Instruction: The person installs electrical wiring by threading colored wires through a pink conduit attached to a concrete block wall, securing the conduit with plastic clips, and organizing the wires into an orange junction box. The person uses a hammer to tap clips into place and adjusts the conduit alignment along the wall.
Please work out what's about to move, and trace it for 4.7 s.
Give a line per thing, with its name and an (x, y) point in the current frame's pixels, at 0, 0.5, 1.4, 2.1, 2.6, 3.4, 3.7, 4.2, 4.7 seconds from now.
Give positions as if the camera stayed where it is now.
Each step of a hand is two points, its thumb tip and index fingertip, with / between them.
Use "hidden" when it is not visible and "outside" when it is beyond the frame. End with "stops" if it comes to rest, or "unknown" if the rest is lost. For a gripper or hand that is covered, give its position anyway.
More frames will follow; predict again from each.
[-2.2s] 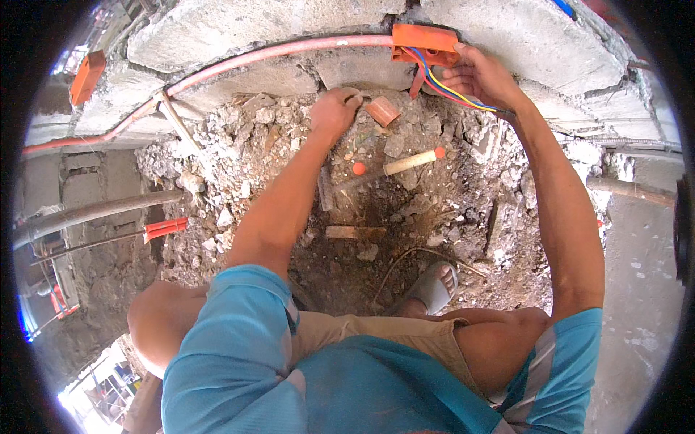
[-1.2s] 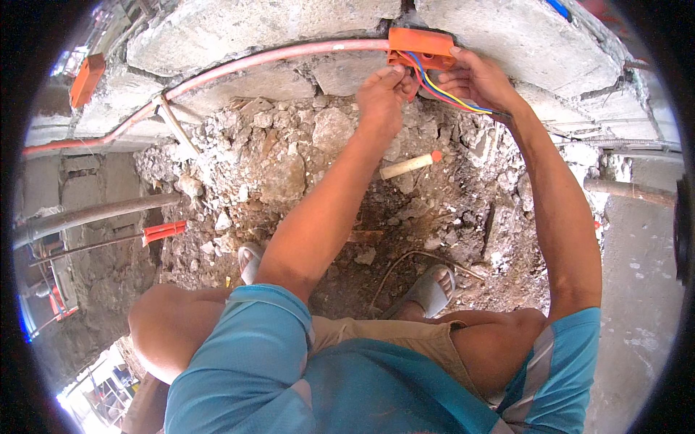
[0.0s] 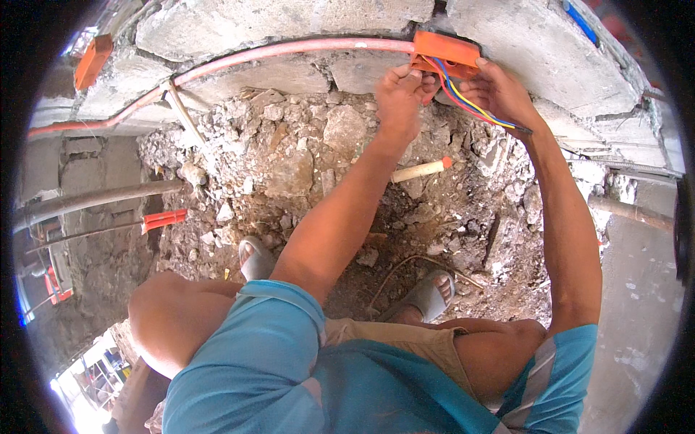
left hand: (416, 73)/(423, 70) (425, 75)/(422, 69) (405, 67)/(420, 60) (406, 57)/(424, 52) (404, 57)/(416, 52) (405, 51)/(416, 48) (402, 50)/(418, 50) (404, 46)/(418, 49) (411, 45)/(421, 48)

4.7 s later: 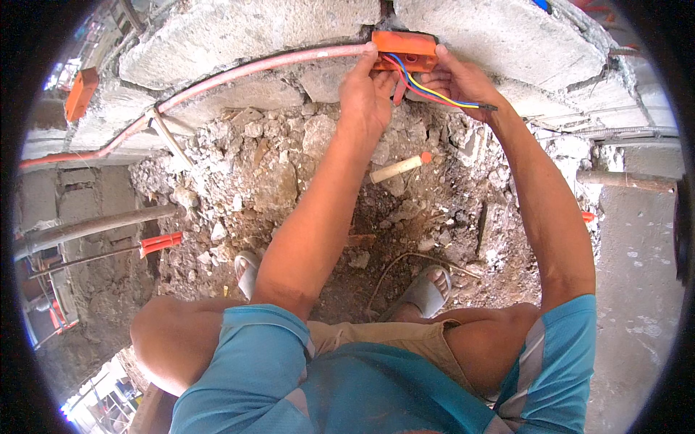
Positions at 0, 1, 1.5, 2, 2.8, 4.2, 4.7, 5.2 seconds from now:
left hand: (371, 48)/(382, 50) (374, 53)/(384, 62) (377, 57)/(384, 60) (375, 51)/(387, 54) (304, 111)/(310, 115) outside (335, 261)/(329, 229) (322, 259)/(315, 238)
right hand: (440, 47)/(422, 68) (440, 52)/(424, 72) (443, 40)/(416, 62) (437, 83)/(435, 107) (385, 181)/(385, 165) (385, 179)/(391, 160) (389, 183)/(394, 164) (393, 177)/(397, 160)

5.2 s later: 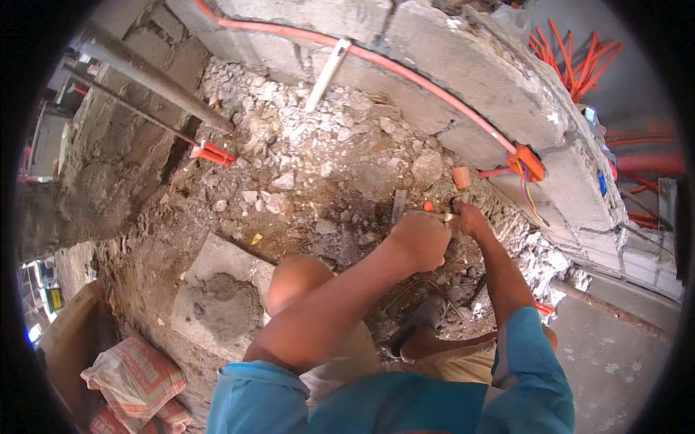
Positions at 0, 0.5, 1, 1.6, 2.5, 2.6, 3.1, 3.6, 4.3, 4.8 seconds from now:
hammer with pale handle: (438, 216) (438, 216) (438, 216) (438, 216) (438, 216) (438, 216) (438, 216) (431, 219) (420, 223) (438, 230)
left hand: (440, 261)/(434, 244) (436, 254)/(431, 239) (422, 227)/(419, 216) (414, 217)/(410, 208) (429, 352)/(438, 313) (441, 355)/(453, 316) (461, 383)/(463, 361) (308, 360)/(292, 336) (213, 356)/(220, 353) (213, 352)/(223, 349)
right hand: (451, 222)/(458, 211) (451, 245)/(456, 233) (442, 204)/(442, 194) (443, 213)/(448, 200) (396, 257)/(394, 250) (393, 252)/(394, 244) (410, 244)/(411, 231) (380, 242)/(377, 232) (406, 250)/(409, 244) (431, 243)/(442, 235)

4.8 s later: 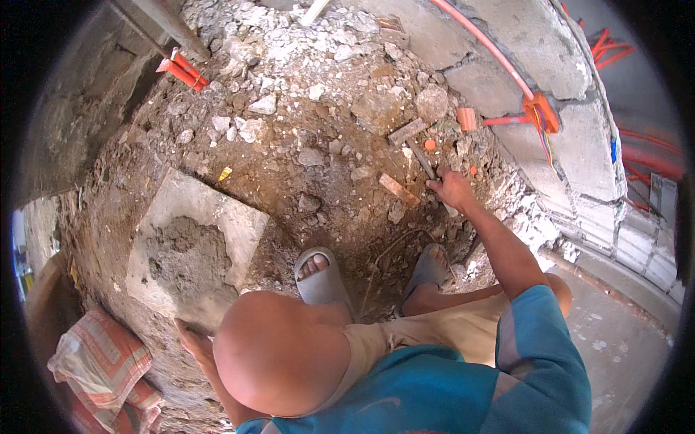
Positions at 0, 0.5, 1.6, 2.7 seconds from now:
hammer with pale handle: (432, 176) (361, 198) (348, 208) (348, 208)
square board with mortar: (194, 254) (189, 252) (198, 253) (384, 144)
left hand: (175, 321)/(186, 316) (175, 312)/(188, 310) (171, 308)/(184, 305) (330, 101)/(336, 113)
right hand: (429, 186)/(441, 180) (366, 210)/(374, 204) (242, 196)/(268, 217) (468, 217)/(459, 213)

